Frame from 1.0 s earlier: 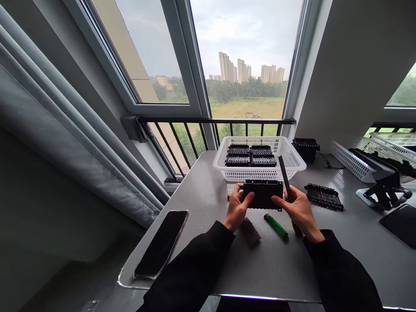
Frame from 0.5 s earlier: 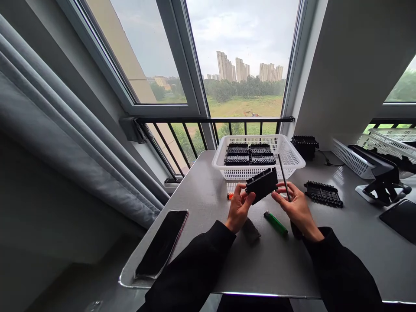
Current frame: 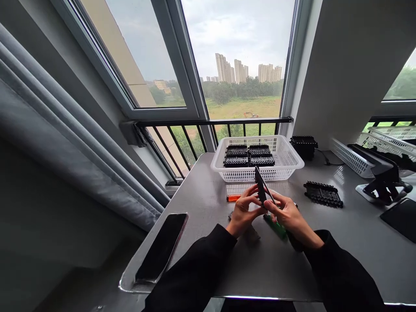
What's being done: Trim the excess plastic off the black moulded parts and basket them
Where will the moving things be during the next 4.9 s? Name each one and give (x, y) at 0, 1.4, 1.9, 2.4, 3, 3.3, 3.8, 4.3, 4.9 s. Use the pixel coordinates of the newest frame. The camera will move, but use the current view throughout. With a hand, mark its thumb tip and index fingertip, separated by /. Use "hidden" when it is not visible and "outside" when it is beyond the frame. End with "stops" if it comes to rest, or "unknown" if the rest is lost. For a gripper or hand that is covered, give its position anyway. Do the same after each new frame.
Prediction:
black moulded plastic part: (260, 186) (245, 196) (244, 195) (245, 196) (256, 200) (259, 188) (256, 194) (258, 200) (258, 198)
metal file with yellow and black handle: (278, 208) (289, 204) (291, 204) (289, 203) (279, 206) (283, 200) (290, 198) (289, 206) (287, 202)
left hand: (268, 210)/(262, 209) (246, 196)/(225, 193) (246, 196)/(226, 192) (244, 196)/(225, 192) (252, 204)/(241, 206) (256, 197)/(242, 180) (254, 196)/(243, 186) (255, 204)/(249, 197) (254, 204)/(249, 196)
right hand: (265, 202)/(259, 192) (275, 200)/(282, 210) (276, 202)/(284, 211) (277, 199)/(285, 210) (269, 201)/(270, 210) (269, 199)/(271, 198) (279, 193)/(280, 202) (276, 201)/(287, 212) (278, 199)/(287, 211)

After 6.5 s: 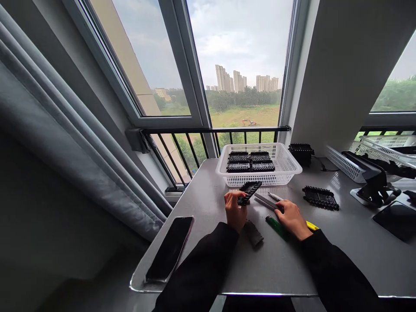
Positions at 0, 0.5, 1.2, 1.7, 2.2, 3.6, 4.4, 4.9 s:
black moulded plastic part: (250, 192) (250, 191) (265, 201) (260, 196) (256, 198) (240, 194) (255, 203) (251, 199)
metal file with yellow and black handle: (285, 212) (284, 211) (295, 214) stops
folded grey sandpaper: (252, 234) (252, 234) (252, 234) (252, 234) (252, 234) (273, 198) (265, 190) (270, 188)
left hand: (243, 200)/(245, 199) (246, 200)/(248, 200) (256, 205)/(258, 210) (247, 194)/(243, 180) (246, 191)/(257, 187) (232, 188)/(241, 185) (245, 191)/(261, 192) (238, 188)/(255, 190)
right hand: (277, 210)/(274, 207) (277, 205)/(275, 202) (275, 197)/(275, 202) (275, 201)/(277, 199) (268, 208)/(267, 210) (273, 197)/(270, 198) (268, 200)/(262, 185) (272, 198)/(265, 186)

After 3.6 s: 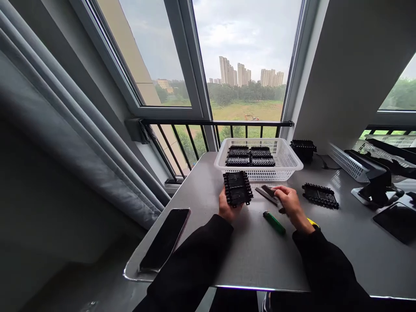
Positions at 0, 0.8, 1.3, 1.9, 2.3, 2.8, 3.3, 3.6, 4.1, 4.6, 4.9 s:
black moulded plastic part: (238, 188) (253, 198) (248, 194) (253, 197) (250, 196) (248, 195) (254, 201) (246, 193) (249, 194) (256, 200) (247, 193)
folded grey sandpaper: (271, 194) (264, 186) (268, 184) (266, 184) (257, 194) (254, 208) (261, 190) (250, 206) (266, 191) (259, 190) (248, 204)
left hand: (230, 182)/(239, 179) (243, 186)/(259, 187) (236, 182)/(253, 185) (244, 185)/(258, 188) (242, 185)/(256, 187) (240, 184)/(252, 187) (247, 188)/(259, 189) (238, 183)/(251, 184) (239, 183)/(253, 183) (250, 188)/(261, 194) (237, 183)/(250, 187)
right hand: (272, 193)/(268, 194) (266, 196)/(261, 180) (270, 194)/(264, 181) (269, 198)/(262, 183) (259, 208)/(253, 194) (259, 214)/(250, 211) (262, 206)/(254, 188) (255, 219)/(245, 209) (273, 206)/(262, 194) (260, 211)/(252, 190) (253, 219)/(243, 205)

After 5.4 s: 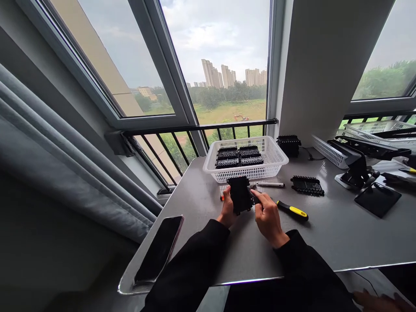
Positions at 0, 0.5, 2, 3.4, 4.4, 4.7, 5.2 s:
folded grey sandpaper: (253, 191) (254, 192) (236, 201) (236, 193) (256, 181) (251, 185) (255, 182)
left hand: (231, 184)/(245, 184) (231, 185)/(245, 184) (227, 185)/(241, 187) (230, 187)/(248, 188) (237, 187)/(229, 183) (239, 189)/(230, 184) (228, 183)/(224, 181)
right hand: (259, 206)/(249, 193) (260, 207)/(251, 192) (242, 208)/(230, 196) (245, 206)/(231, 194) (258, 189)/(252, 183) (253, 195)/(247, 184) (260, 192)/(252, 183)

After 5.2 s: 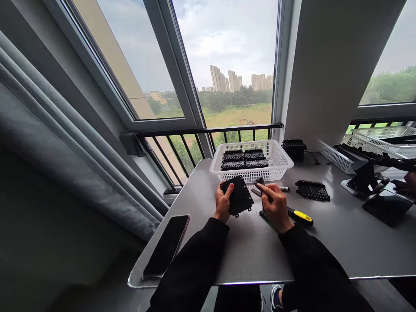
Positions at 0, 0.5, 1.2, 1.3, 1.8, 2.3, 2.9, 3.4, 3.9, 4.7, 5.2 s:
black moulded plastic part: (237, 196) (240, 198) (248, 209) (248, 206) (245, 203) (243, 203) (252, 210) (241, 197) (243, 190) (258, 205) (250, 194)
folded grey sandpaper: (259, 184) (244, 200) (253, 190) (249, 193) (256, 191) (242, 202) (253, 189) (246, 209) (259, 188) (273, 185) (258, 190)
left hand: (233, 184)/(229, 182) (233, 184)/(232, 184) (243, 189)/(245, 192) (238, 186)/(240, 190) (232, 185)/(236, 189) (232, 186)/(237, 190) (241, 190)/(249, 193) (226, 184)/(231, 186) (239, 189)/(236, 186) (256, 203)/(256, 195) (249, 195)/(244, 189)
right hand: (264, 194)/(257, 185) (253, 208)/(242, 207) (258, 201)/(248, 190) (256, 204)/(244, 197) (263, 200)/(254, 194) (253, 212)/(239, 209) (259, 202)/(250, 188) (254, 214)/(245, 217) (264, 202)/(257, 191) (277, 194)/(273, 181) (261, 204)/(253, 194)

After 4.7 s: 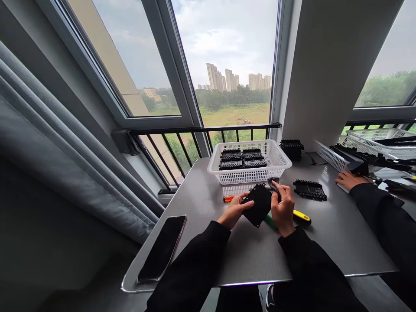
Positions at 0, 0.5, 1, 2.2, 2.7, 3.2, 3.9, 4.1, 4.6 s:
black moulded plastic part: (257, 205) (249, 193) (239, 185) (251, 188) (241, 182) (242, 183) (244, 184) (246, 184) (250, 186)
folded grey sandpaper: (273, 185) (257, 190) (249, 206) (257, 217) stops
white marker pen: (274, 187) (274, 187) (274, 187) (274, 187) (274, 187) (271, 188) (272, 177) (270, 183) (268, 191)
left hand: (255, 202)/(255, 195) (249, 194)/(243, 188) (243, 191)/(236, 187) (246, 189)/(249, 187) (239, 186)/(239, 186) unknown
right hand: (276, 193)/(272, 181) (261, 203)/(252, 194) (252, 211)/(245, 202) (262, 193)/(261, 190) (272, 198)/(270, 201) (271, 187)/(270, 190) (273, 183)/(265, 179) (270, 186)/(269, 176) (259, 191)/(260, 198)

